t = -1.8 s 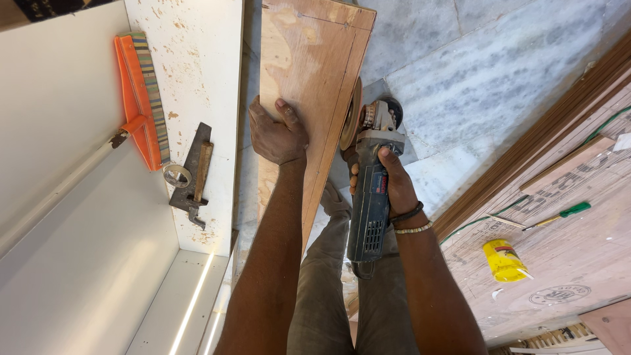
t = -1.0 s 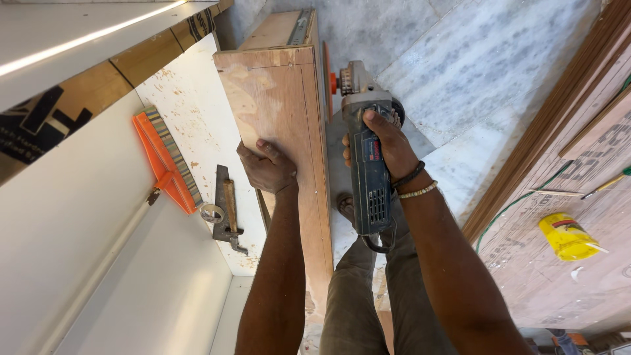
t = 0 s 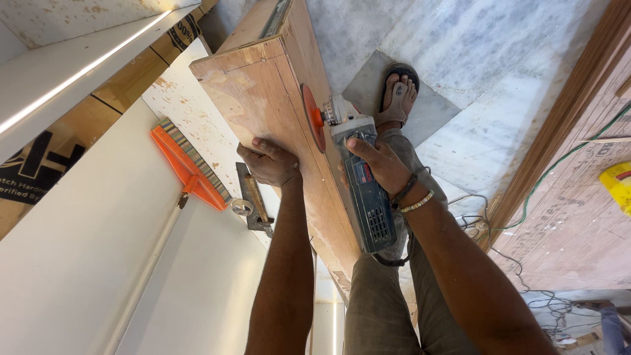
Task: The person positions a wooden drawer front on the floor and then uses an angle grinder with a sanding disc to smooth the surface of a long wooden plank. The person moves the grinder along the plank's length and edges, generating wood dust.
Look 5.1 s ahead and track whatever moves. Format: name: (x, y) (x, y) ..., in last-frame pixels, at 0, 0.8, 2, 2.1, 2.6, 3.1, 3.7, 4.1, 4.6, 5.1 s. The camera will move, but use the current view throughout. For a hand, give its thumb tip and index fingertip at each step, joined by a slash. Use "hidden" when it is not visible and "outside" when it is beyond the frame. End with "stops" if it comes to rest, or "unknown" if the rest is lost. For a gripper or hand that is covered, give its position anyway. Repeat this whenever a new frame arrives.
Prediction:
angle grinder with orange sanding disc: (360, 170) (362, 195) (368, 131) (360, 125) (353, 126) (361, 162) (367, 199) (371, 216) (374, 228) (380, 236)
left hand: (253, 137)/(249, 143) (251, 138)/(250, 142) (255, 134)/(250, 137) (256, 134)/(248, 136) (256, 133)/(249, 134) (255, 133)/(247, 135) (253, 131)/(246, 134) (252, 131)/(243, 133) (251, 129)/(243, 131) (249, 127)/(234, 126)
right hand: (353, 142)/(346, 159) (355, 169)/(351, 184) (366, 106)/(352, 110) (357, 95)/(344, 100) (348, 95)/(336, 104) (353, 135)/(346, 145) (362, 175)/(355, 185) (365, 193)/(360, 202) (368, 206)/(361, 211) (372, 216)/(367, 219)

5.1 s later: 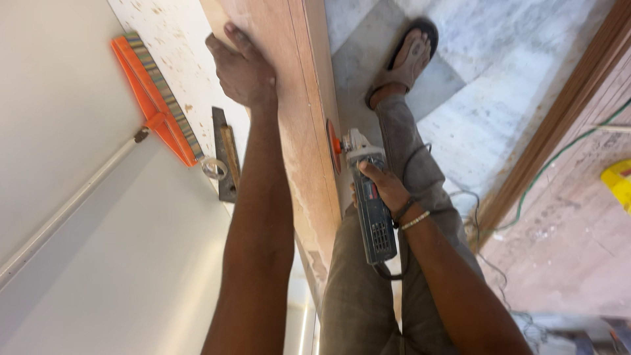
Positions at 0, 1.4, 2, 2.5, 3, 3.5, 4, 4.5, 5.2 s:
angle grinder with orange sanding disc: (369, 192) (364, 176) (360, 78) (360, 139) (359, 167) (360, 195) (357, 208) (367, 221) (361, 178)
long wooden drawer: (296, 108) (293, 108) (290, 101) (290, 104) (292, 111) (293, 118) (299, 118) (302, 128) (300, 130)
left hand: (229, 27)/(212, 37) (260, 108)/(255, 116) (260, 108)/(256, 116) (259, 108)/(255, 116) (259, 107)/(254, 114) (256, 108)/(255, 115) (253, 106)/(255, 117) (248, 104)/(237, 108) (276, 152)/(272, 156)
right hand: (363, 165)/(356, 175) (361, 150)/(352, 165) (360, 34)/(345, 56) (357, 105)/(346, 128) (356, 138)/(348, 155) (356, 170)/(350, 177) (352, 186)/(351, 198) (364, 199)/(354, 201) (359, 157)/(349, 163)

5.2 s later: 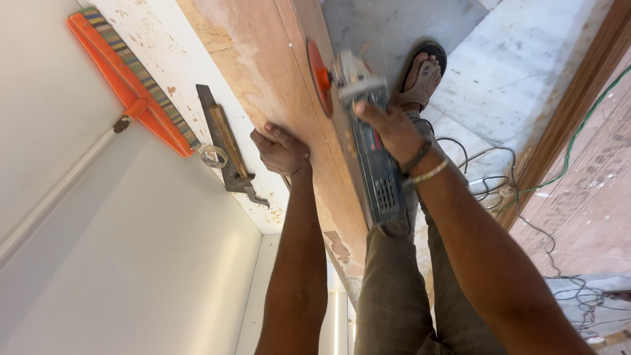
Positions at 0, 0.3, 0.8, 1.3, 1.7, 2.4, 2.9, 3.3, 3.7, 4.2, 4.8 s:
angle grinder with orange sanding disc: (370, 136) (377, 177) (380, 207) (390, 200) (381, 148) (387, 206) (386, 220) (388, 231) (399, 207) (401, 195) (415, 225)
long wooden drawer: (293, 94) (298, 99) (305, 112) (303, 114) (295, 108) (297, 113) (296, 118) (300, 115) (298, 111) (301, 125) (318, 159)
left hand: (268, 122)/(267, 130) (266, 122)/(266, 129) (265, 124)/(265, 131) (263, 123)/(257, 126) (266, 123)/(263, 126) (265, 123)/(267, 128) (263, 122)/(265, 128) (262, 121)/(264, 128) (262, 124)/(253, 131) (271, 118)/(256, 116) (309, 179)/(288, 177)
right hand: (362, 109)/(354, 123) (370, 152)/(363, 163) (373, 185)/(372, 197) (385, 177)/(376, 185) (373, 122)/(366, 135) (378, 183)/(374, 192) (379, 196)/(375, 206) (381, 210)/(378, 221) (392, 182)/(385, 192) (400, 175)/(388, 178) (419, 205)/(405, 205)

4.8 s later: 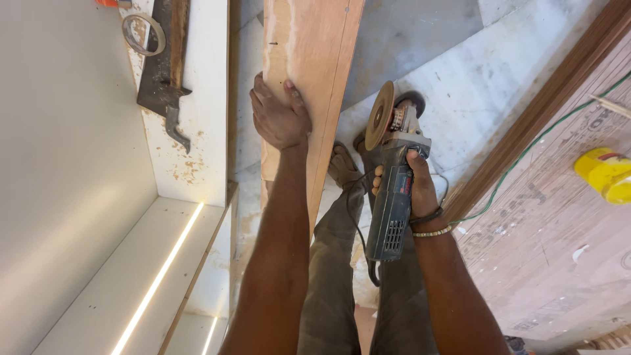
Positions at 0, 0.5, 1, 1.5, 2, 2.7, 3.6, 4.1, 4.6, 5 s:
angle grinder with orange sanding disc: (396, 177) (386, 121) (379, 149) (370, 174) (360, 203) (397, 178) (404, 186) (385, 197) (363, 192) (361, 195)
long wooden drawer: (311, 54) (311, 53) (308, 53) (308, 57) (307, 61) (304, 58) (302, 68) (304, 67) (303, 75) (305, 97)
right hand: (415, 147)/(388, 155) (406, 85)/(375, 104) (396, 116)/(368, 133) (385, 144)/(358, 159) (370, 175)/(352, 184) (417, 151)/(382, 164) (420, 161)/(387, 176) (396, 173)/(370, 182) (378, 170)/(355, 179) (375, 173)/(352, 183)

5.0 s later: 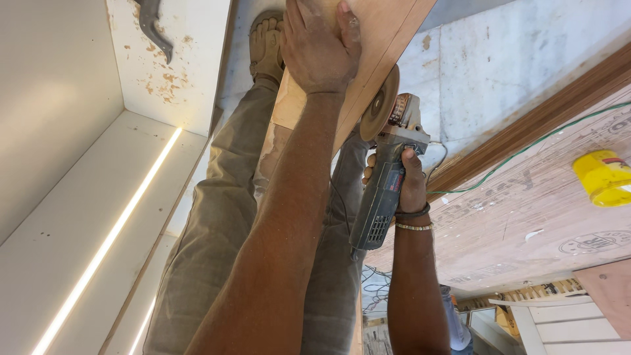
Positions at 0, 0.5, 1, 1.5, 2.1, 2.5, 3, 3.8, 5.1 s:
angle grinder with orange sanding disc: (387, 170) (376, 183) (374, 186) (378, 178) (366, 194) (360, 202) (437, 120) (426, 128) (431, 171)
long wooden drawer: (355, 35) (358, 43) (358, 41) (356, 44) (352, 54) (359, 25) outside outside outside
right hand: (414, 151)/(377, 152) (400, 166)/(366, 164) (398, 168)/(365, 167) (403, 158)/(369, 158) (385, 176)/(356, 175) (374, 180)/(350, 180) (470, 96)/(427, 91) (459, 103)/(414, 101) (458, 145)/(417, 151)

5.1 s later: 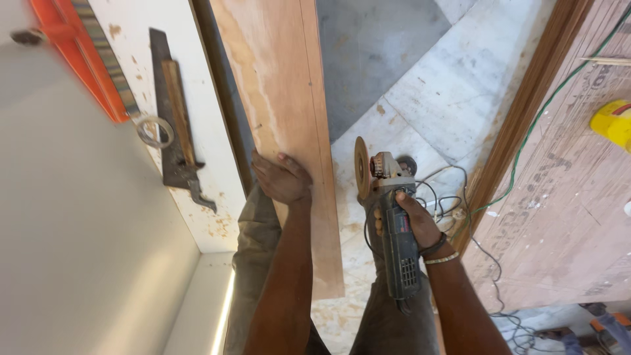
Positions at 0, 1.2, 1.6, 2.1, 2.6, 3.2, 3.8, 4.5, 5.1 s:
angle grinder with orange sanding disc: (395, 219) outside outside outside outside outside outside outside outside
long wooden drawer: (286, 123) outside outside outside outside outside outside outside outside
left hand: (280, 152)/(253, 150) outside outside outside outside outside outside outside outside
right hand: (401, 194)/(380, 208) outside outside outside outside outside outside outside outside

